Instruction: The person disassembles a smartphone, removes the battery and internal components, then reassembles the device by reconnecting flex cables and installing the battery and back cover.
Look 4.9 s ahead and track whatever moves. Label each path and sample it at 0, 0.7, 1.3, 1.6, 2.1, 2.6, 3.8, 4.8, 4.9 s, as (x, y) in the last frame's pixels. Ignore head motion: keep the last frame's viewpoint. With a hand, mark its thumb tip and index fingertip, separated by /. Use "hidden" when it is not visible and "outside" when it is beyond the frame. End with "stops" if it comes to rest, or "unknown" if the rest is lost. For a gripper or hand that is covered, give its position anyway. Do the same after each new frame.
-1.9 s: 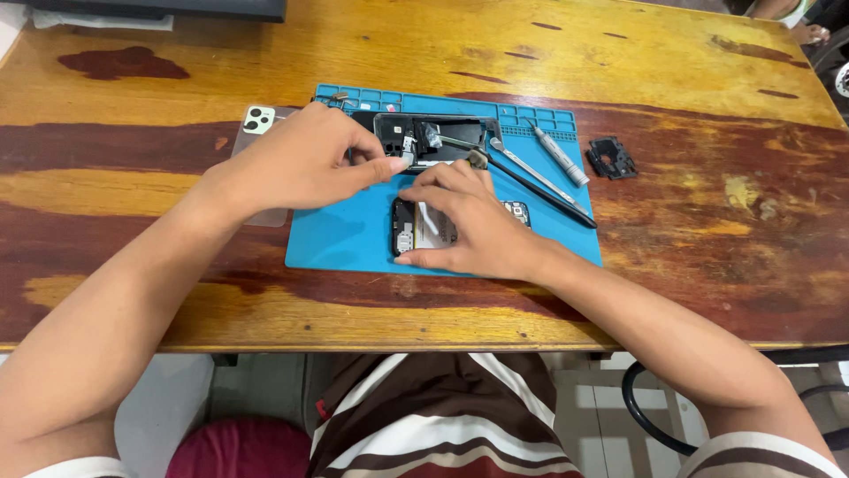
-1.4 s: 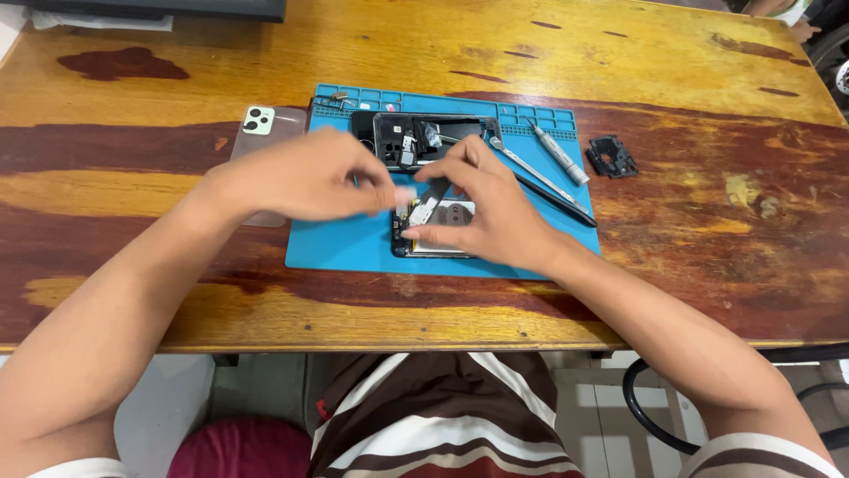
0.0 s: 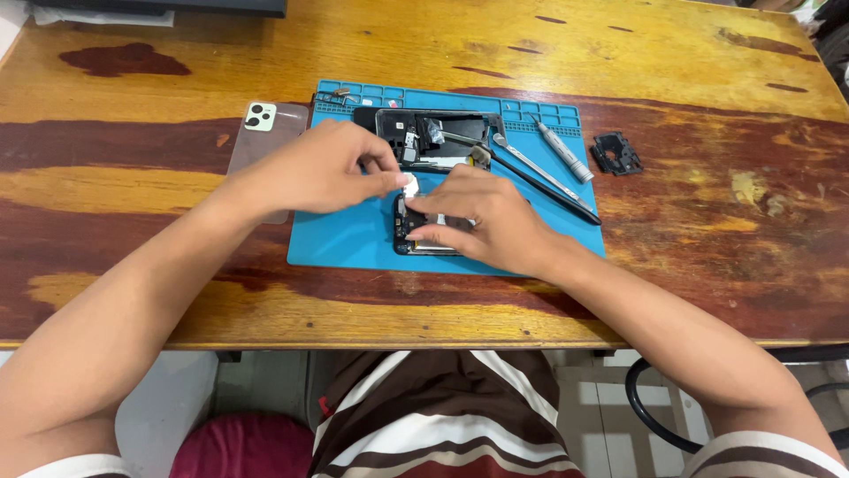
black speaker module with rounded silver plate: (410, 193) (405, 215) (405, 218) (405, 219) (406, 220) (333, 116) hidden (353, 111) (353, 111)
narrow black and silver phone component: (410, 146) (410, 146) (410, 146) (410, 146) (410, 146) (410, 146) (418, 144) (447, 211) (447, 205)
left hand: (403, 185)/(392, 186) (400, 206)/(395, 188) (393, 254)/(403, 190) (396, 254)/(401, 191) (395, 259)/(402, 193) (336, 158)/(324, 94) (407, 174)/(414, 158) (425, 193)/(449, 175) (432, 207)/(451, 167)
right hand: (418, 245)/(409, 205) (409, 257)/(405, 231) (432, 282)/(414, 252) (431, 265)/(413, 216) (434, 265)/(424, 208) (471, 168)/(476, 163) (473, 174)/(479, 170) (446, 207)/(449, 212) (448, 199)/(451, 204)

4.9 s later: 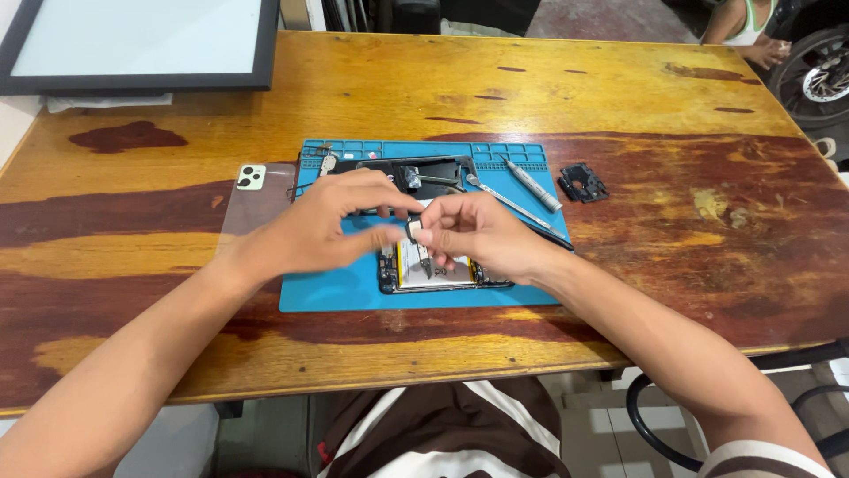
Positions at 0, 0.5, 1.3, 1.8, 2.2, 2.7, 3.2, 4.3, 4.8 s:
narrow black and silver phone component: (419, 244) (415, 248) (424, 240) (424, 248) (407, 257) (387, 258) (387, 261) (381, 258) (381, 257)
left hand: (403, 248)/(418, 210) (408, 279)/(419, 210) (388, 295)/(389, 235) (388, 298)/(387, 236) (385, 296)/(380, 237) (386, 299)/(382, 237) (384, 298)/(380, 242) (385, 274)/(370, 243) (385, 278)/(373, 244)
right hand: (421, 238)/(425, 242) (421, 230)/(425, 233) (419, 226)/(423, 228) (421, 230)/(423, 232) (415, 273)/(400, 255) (410, 283)/(389, 263) (412, 285)/(390, 260) (414, 295)/(389, 285) (430, 299)/(400, 290)

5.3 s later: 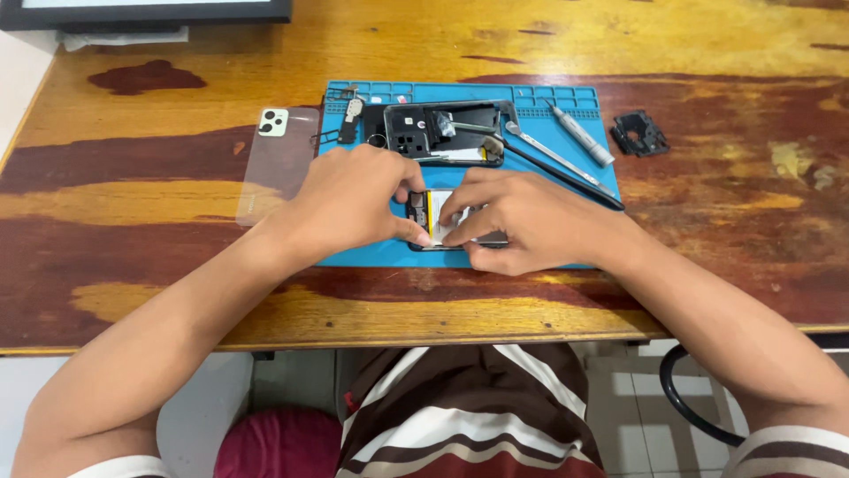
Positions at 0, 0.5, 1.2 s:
left hand: (424, 246)/(412, 192) (428, 249)/(413, 205) (423, 217)/(414, 188)
right hand: (479, 256)/(452, 246) (478, 251)/(440, 233) (472, 248)/(431, 235)

